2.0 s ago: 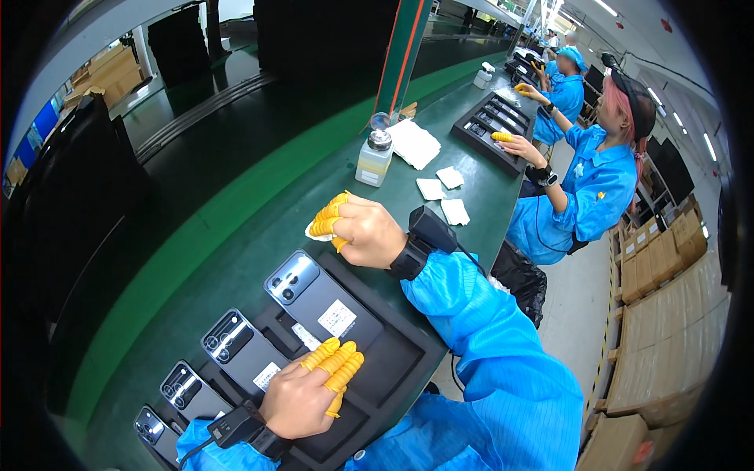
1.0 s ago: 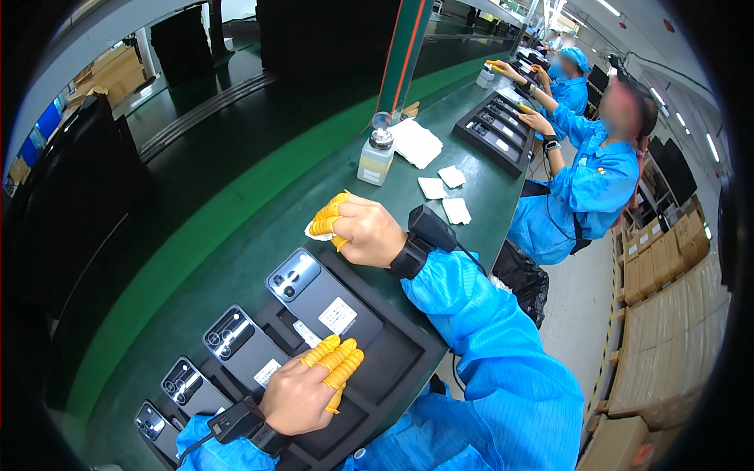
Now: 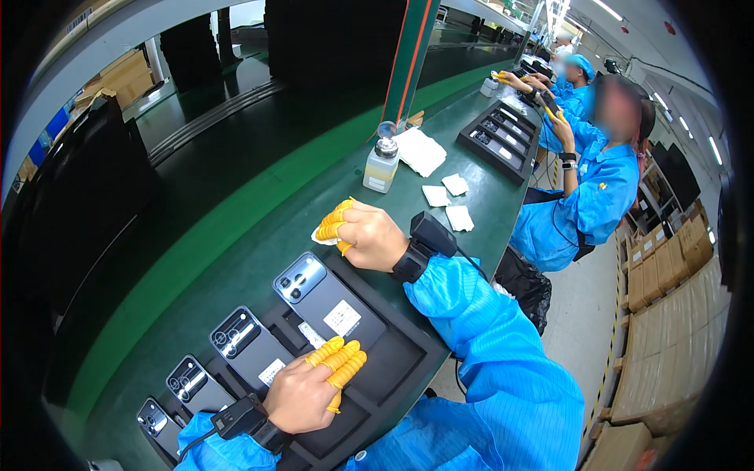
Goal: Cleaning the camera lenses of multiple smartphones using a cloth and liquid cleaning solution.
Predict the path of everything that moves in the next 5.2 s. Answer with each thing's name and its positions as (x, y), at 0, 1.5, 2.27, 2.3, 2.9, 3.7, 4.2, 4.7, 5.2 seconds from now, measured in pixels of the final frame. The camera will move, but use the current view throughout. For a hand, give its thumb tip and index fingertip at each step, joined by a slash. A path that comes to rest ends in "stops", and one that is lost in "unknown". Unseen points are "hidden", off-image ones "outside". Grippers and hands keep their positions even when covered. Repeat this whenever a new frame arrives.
white cleaning cloth: (323, 237) (327, 234) (228, 331) (223, 335) (217, 334) (221, 346) (231, 338) (232, 343) (235, 361)
left hand: (330, 389)/(360, 358) (337, 391)/(365, 349) (296, 416)/(296, 384) (299, 415)/(298, 383) (287, 420)/(294, 389) (278, 426)/(286, 397) stops
right hand: (343, 240)/(333, 236) (346, 234)/(326, 230) (259, 324)/(233, 323) (251, 335)/(225, 333) (244, 344)/(224, 339) (251, 360)/(245, 356) (259, 345)/(243, 345) (262, 343)/(241, 344) (275, 379)/(261, 373)

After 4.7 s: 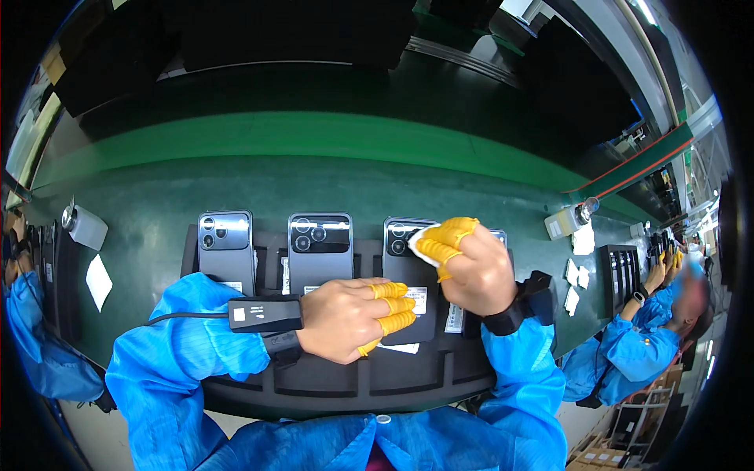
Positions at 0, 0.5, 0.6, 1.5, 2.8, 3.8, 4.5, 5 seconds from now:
white cleaning cloth: (419, 244) (403, 258) (401, 258) (409, 241) (456, 222) (375, 241) (399, 222) (427, 224)
right hand: (441, 263)/(432, 252) (423, 295)/(418, 282) (423, 292)/(419, 279) (434, 252)/(416, 241) (476, 241)/(470, 231) (393, 256)/(383, 241) (419, 246)/(411, 229) (452, 241)/(443, 224)

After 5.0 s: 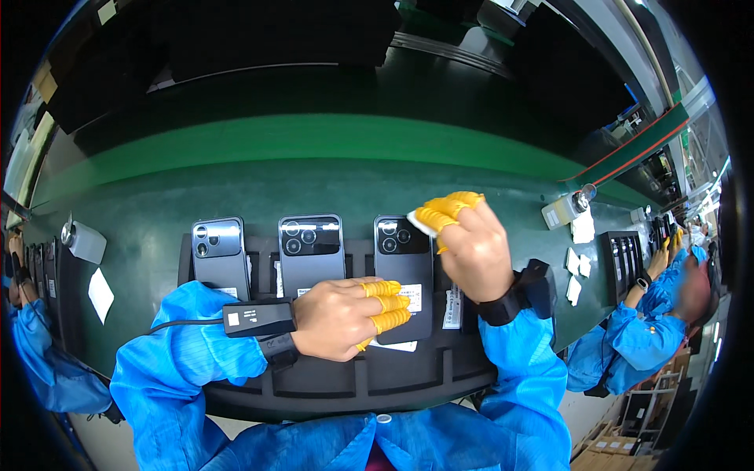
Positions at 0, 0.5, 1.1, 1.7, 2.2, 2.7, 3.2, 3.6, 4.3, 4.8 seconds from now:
white cleaning cloth: (419, 221) (430, 248) (429, 246) (410, 225) (405, 234) (415, 261) (403, 238) (379, 259) (399, 255) (407, 246)
right hand: (445, 237)/(434, 221) (456, 267)/(443, 257) (451, 264)/(436, 250) (431, 240)/(424, 230) (433, 246)/(423, 240) (439, 265)/(419, 260) (425, 241)/(413, 236) (413, 261)/(399, 256) (426, 262)/(412, 252) (424, 281)/(411, 261)

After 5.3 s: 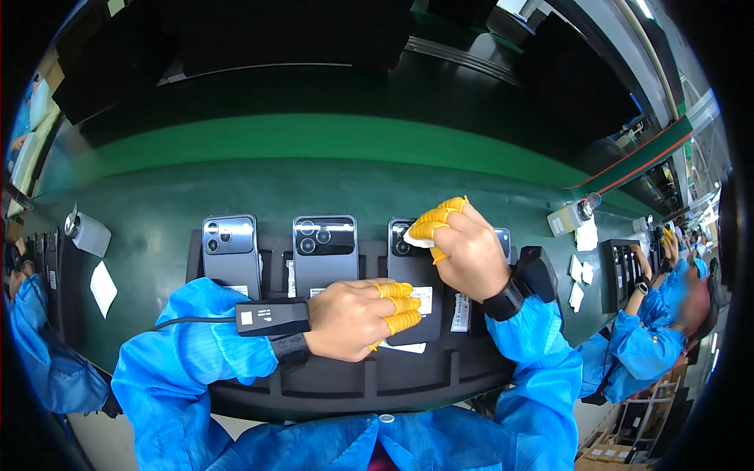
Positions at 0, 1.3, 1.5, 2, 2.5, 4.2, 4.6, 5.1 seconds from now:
white cleaning cloth: (417, 238) (441, 195) (404, 222) (431, 225) (462, 224) (448, 229) (410, 209) (419, 218)
right hand: (442, 245)/(428, 234) (460, 210)/(451, 199) (427, 233)/(418, 222) (455, 242)/(441, 222) (479, 241)/(472, 227) (466, 240)/(458, 233) (424, 234)/(419, 220) (431, 247)/(427, 235)

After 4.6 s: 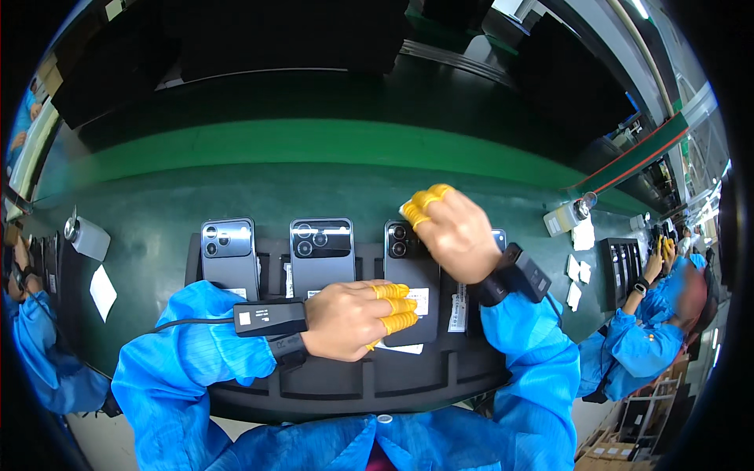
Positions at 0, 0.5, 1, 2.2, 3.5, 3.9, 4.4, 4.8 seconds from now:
white cleaning cloth: (408, 212) (416, 221) (417, 232) (433, 231) (407, 277) (394, 254) (436, 266) (406, 255)
right hand: (422, 237)/(417, 223) (428, 250)/(425, 238) (439, 248)/(428, 235) (452, 245)/(444, 237) (433, 281)/(416, 271) (419, 261)/(407, 257) (456, 275)/(438, 262) (429, 264)/(416, 256)

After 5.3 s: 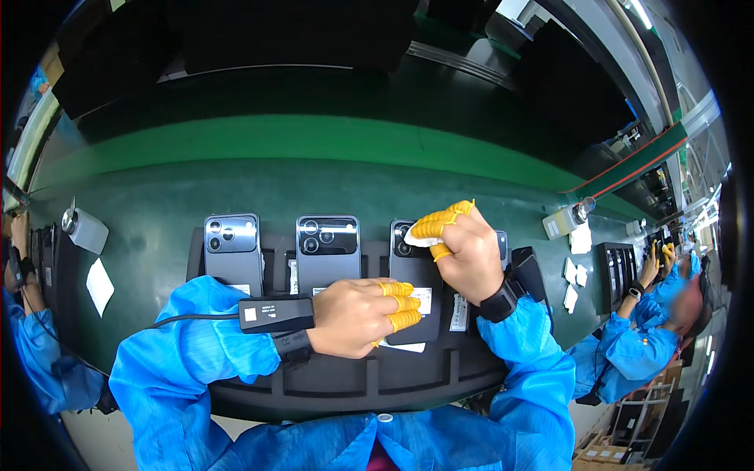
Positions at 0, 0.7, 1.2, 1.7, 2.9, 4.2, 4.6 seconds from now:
white cleaning cloth: (419, 238) (437, 268) (455, 241) (477, 254) (357, 232) (579, 210) (548, 187)
black foam phone tray: (369, 318) (369, 318) (369, 318) (363, 317) (395, 313) stops
left hand: (379, 327)/(420, 314) (379, 327)/(420, 314) (378, 324)/(411, 314) (379, 325)/(413, 314) (374, 336)/(406, 309) (363, 341)/(396, 316) (373, 343)/(408, 315)
right hand: (440, 243)/(426, 232) (460, 270)/(436, 262) (476, 251)/(464, 237) (495, 269)/(489, 263) (381, 243)/(371, 233) (579, 223)/(576, 213) (560, 205)/(551, 187)

